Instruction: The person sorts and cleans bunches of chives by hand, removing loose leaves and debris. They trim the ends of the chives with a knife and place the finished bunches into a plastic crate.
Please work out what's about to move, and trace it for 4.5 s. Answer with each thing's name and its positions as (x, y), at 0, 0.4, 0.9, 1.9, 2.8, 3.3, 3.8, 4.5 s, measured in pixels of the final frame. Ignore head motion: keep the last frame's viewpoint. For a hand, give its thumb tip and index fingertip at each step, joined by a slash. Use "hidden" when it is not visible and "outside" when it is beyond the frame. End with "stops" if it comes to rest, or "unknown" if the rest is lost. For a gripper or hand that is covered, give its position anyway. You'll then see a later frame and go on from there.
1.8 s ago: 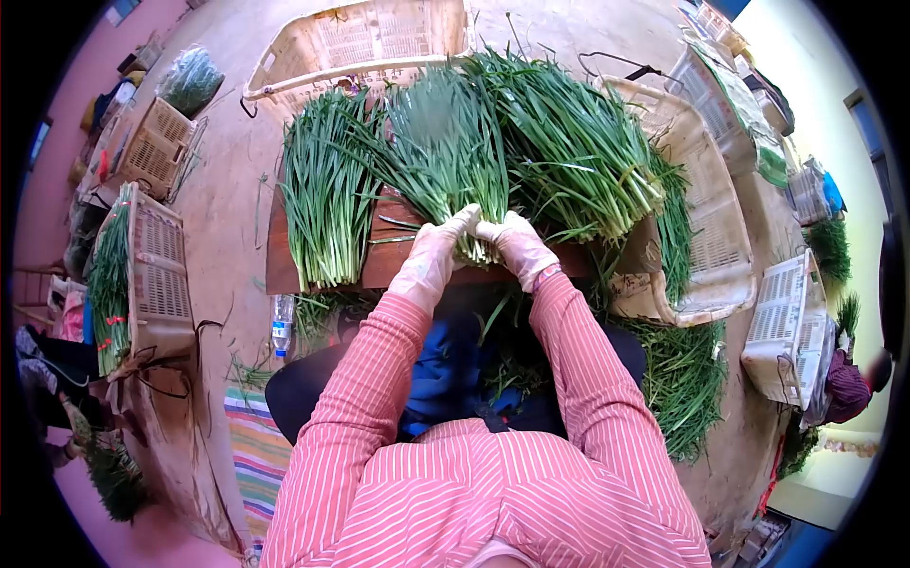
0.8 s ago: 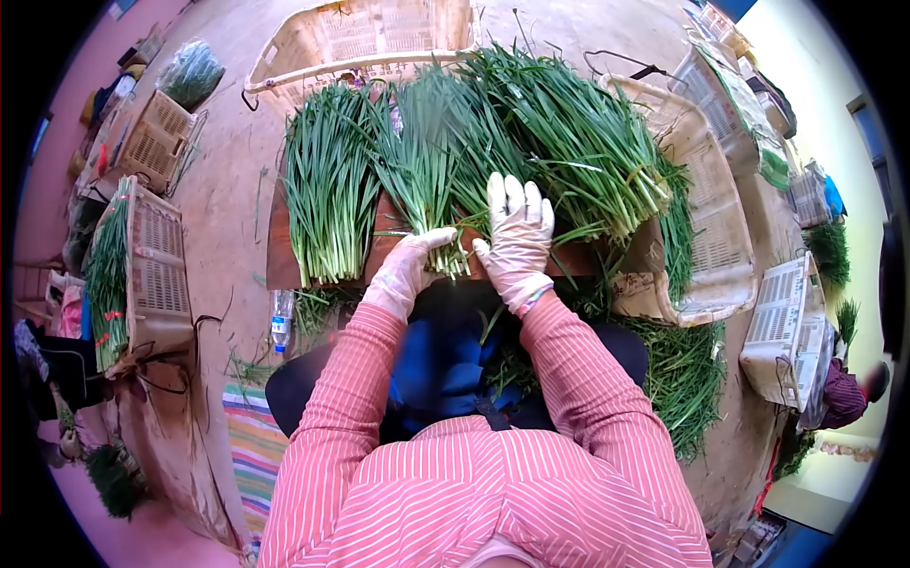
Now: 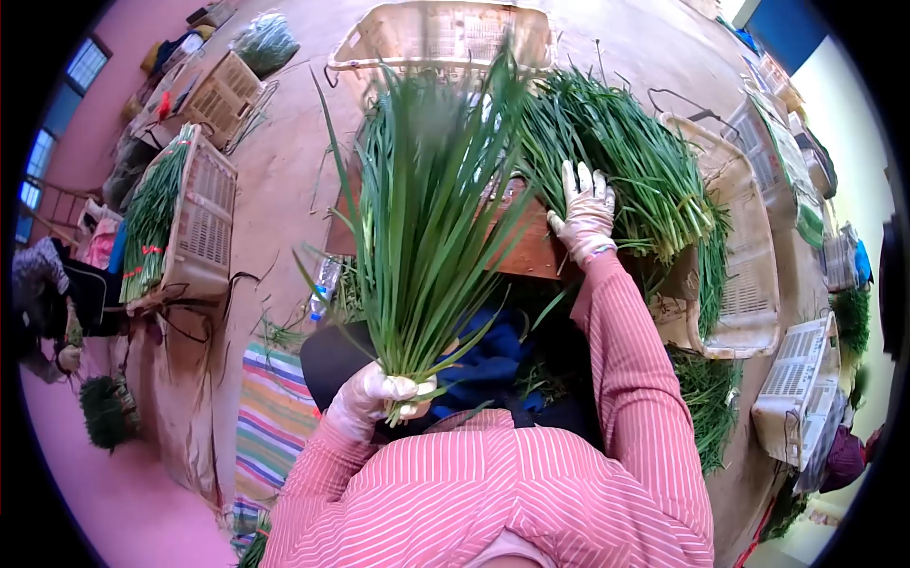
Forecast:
bunch of green chives: (419, 248) (489, 277) (563, 286) (656, 315) (740, 347) (739, 333) (771, 334) (525, 303)
left hand: (412, 389)/(444, 356) (470, 379)/(495, 344) (513, 409)/(535, 376) (524, 374)/(546, 335) (540, 348)/(550, 349) (625, 342)/(630, 314) (523, 353)/(519, 316) (537, 285)/(515, 235)
right hand: (552, 212)/(572, 161) (546, 296)/(525, 249) (610, 284)/(532, 242) (727, 268)/(711, 245) (797, 349)/(807, 310) (761, 308)/(748, 317) (771, 316)/(772, 284) (631, 374)/(684, 267)

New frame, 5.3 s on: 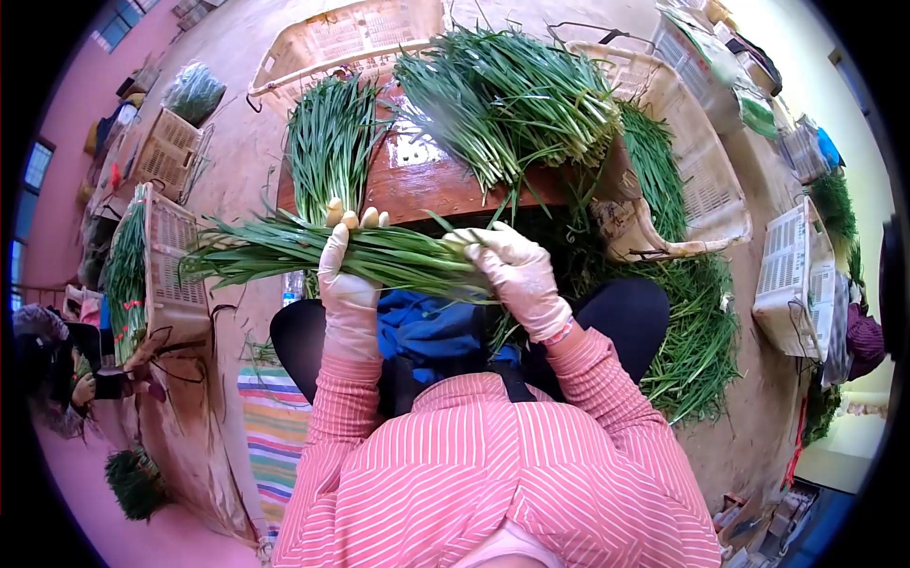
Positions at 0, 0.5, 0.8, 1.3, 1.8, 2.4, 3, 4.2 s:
bunch of green chives: (341, 253) (319, 263) (303, 272) (293, 269) (279, 263) (274, 266) (313, 226) (341, 265)
left hand: (338, 231)/(334, 204) (291, 250)/(285, 219) (285, 258)/(276, 229) (325, 261)/(312, 225) (373, 276)/(365, 239) (288, 258)/(271, 223) (306, 258)/(350, 197) (310, 243)/(330, 212)
right hand: (475, 250)/(468, 234) (478, 272)/(486, 220) (532, 263)/(540, 254) (464, 275)/(475, 268) (427, 270)/(444, 262) (540, 262)/(554, 260) (405, 308)/(400, 288) (446, 271)/(436, 249)

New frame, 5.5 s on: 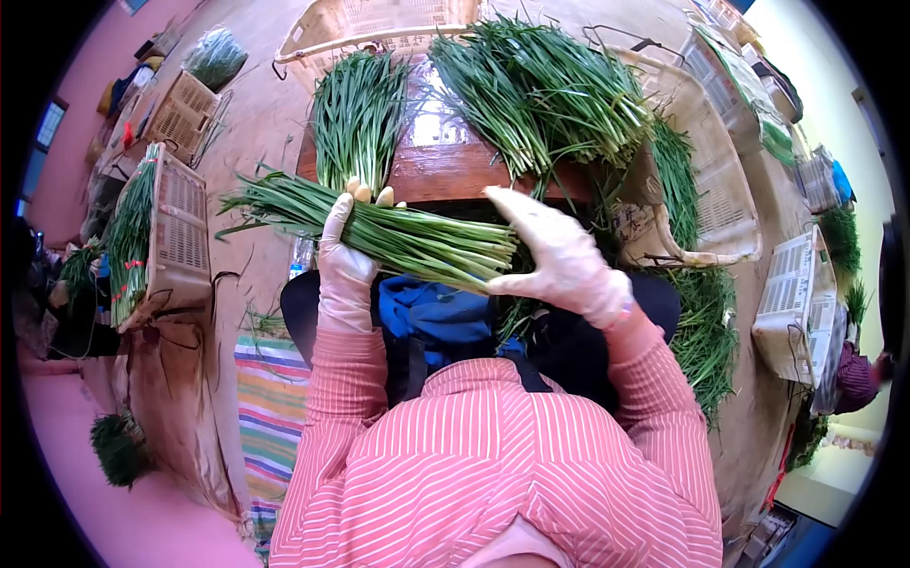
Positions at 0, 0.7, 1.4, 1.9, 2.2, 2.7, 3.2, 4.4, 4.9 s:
bunch of green chives: (370, 230) (352, 224) (348, 218) (360, 222) (360, 222) (362, 226) (359, 216) (365, 236) (364, 230)
left hand: (339, 203)/(349, 182) (309, 209)/(318, 186) (320, 202)/(322, 184) (348, 195)/(357, 183) (347, 196)/(359, 184) (343, 201)/(352, 189) (314, 206)/(321, 184) (340, 214)/(346, 187) (344, 209)/(346, 186)
right hand: (504, 272)/(506, 196) (518, 214)/(503, 201) (515, 229)/(507, 225) (462, 232)/(454, 212) (466, 238)/(462, 209) (529, 211)/(527, 198) (504, 247)/(504, 193) (520, 177)/(505, 172) (472, 225)/(462, 213)

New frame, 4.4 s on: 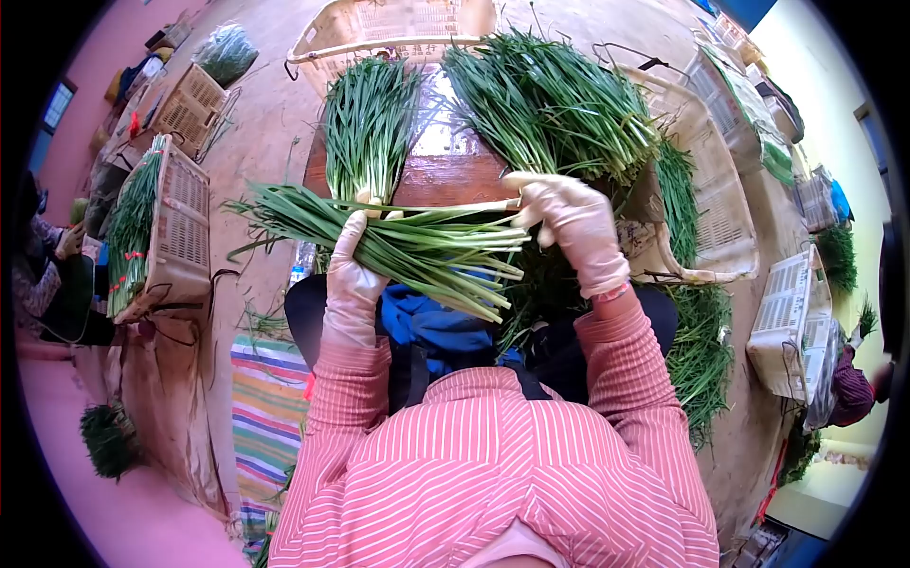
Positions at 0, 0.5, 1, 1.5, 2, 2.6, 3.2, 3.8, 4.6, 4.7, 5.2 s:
bunch of green chives: (377, 241) (377, 236) (350, 236) (377, 237) (375, 238) (361, 239) (345, 238) (368, 233) (339, 222) (339, 219) (350, 232)
left hand: (354, 218)/(361, 192) (358, 213)/(361, 191) (319, 215)/(325, 197) (347, 213)/(353, 193) (352, 213)/(357, 189) (335, 214)/(338, 191) (311, 218)/(315, 194) (346, 206)/(360, 181) (303, 212)/(301, 187) (301, 212)/(298, 187) (340, 220)/(336, 201)
right hand: (535, 192)/(521, 186) (486, 237)/(476, 224) (632, 261)/(631, 255) (511, 224)/(497, 195) (522, 224)/(517, 199) (588, 224)/(576, 216) (591, 228)/(590, 205) (461, 289)/(450, 229) (514, 228)/(470, 225) (505, 229)/(469, 224) (462, 262)/(455, 245)

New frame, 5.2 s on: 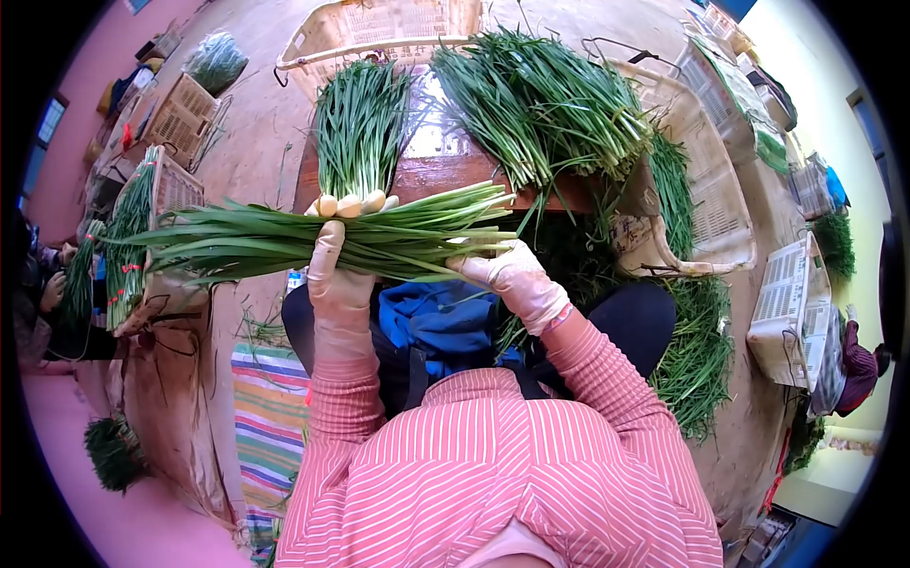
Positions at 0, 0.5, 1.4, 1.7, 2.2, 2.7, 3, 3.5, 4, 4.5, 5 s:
bunch of green chives: (341, 239) (309, 237) (333, 245) (333, 249) (327, 249) (334, 248) (329, 247) (312, 248) (317, 249) (320, 248) (297, 248)
left hand: (331, 227)/(326, 208) (273, 232)/(268, 206) (281, 240)/(276, 219) (288, 247)/(282, 225) (277, 244)/(271, 221) (295, 243)/(284, 222) (291, 242)/(283, 222) (265, 247)/(256, 227) (273, 249)/(264, 230) (285, 242)/(278, 225) (254, 246)/(242, 227)
right hand: (455, 264)/(448, 247) (545, 236)/(546, 233) (476, 272)/(468, 262) (478, 259)/(466, 260) (487, 261)/(466, 260) (452, 272)/(442, 253) (453, 267)/(445, 245) (542, 244)/(527, 247) (472, 262)/(457, 263) (452, 275)/(460, 257) (562, 268)/(573, 263)

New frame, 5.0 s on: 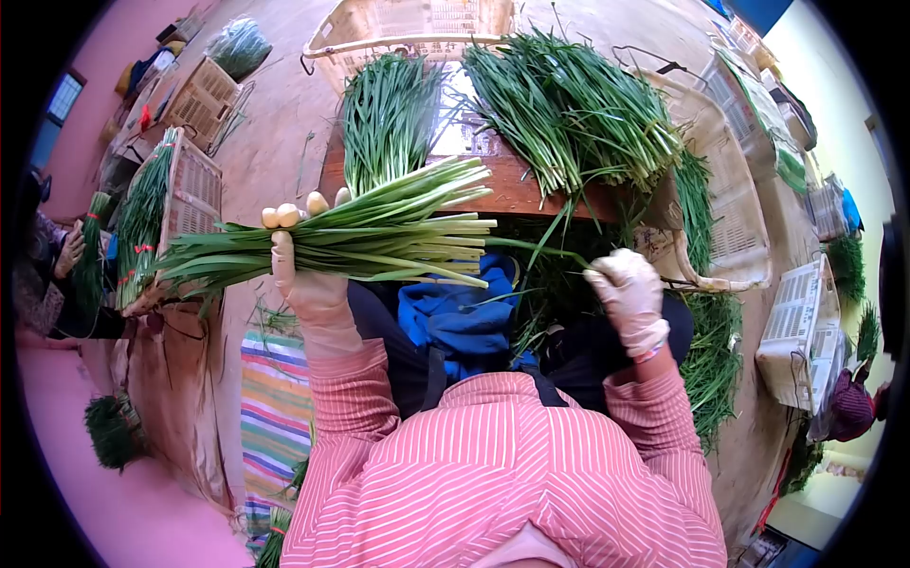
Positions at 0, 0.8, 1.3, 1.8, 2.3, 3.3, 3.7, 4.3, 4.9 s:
bunch of green chives: (327, 241) (325, 235) (360, 242) (350, 240) (353, 240) (345, 224) (355, 225) (365, 221) (465, 142)
left hand: (282, 237)/(269, 216) (283, 231)/(270, 211) (315, 240)/(308, 219) (304, 240)/(295, 221) (306, 239)/(295, 215) (325, 215)/(313, 192) (330, 214)/(321, 194) (341, 207)/(336, 178) (447, 126)/(428, 124)
right hand: (590, 277)/(600, 273) (517, 282)/(504, 281) (498, 254)/(478, 240) (510, 264)/(491, 257) (525, 265)/(518, 252) (519, 269)/(504, 259) (501, 256)/(485, 249) (471, 288)/(496, 187) (459, 241)/(446, 235)

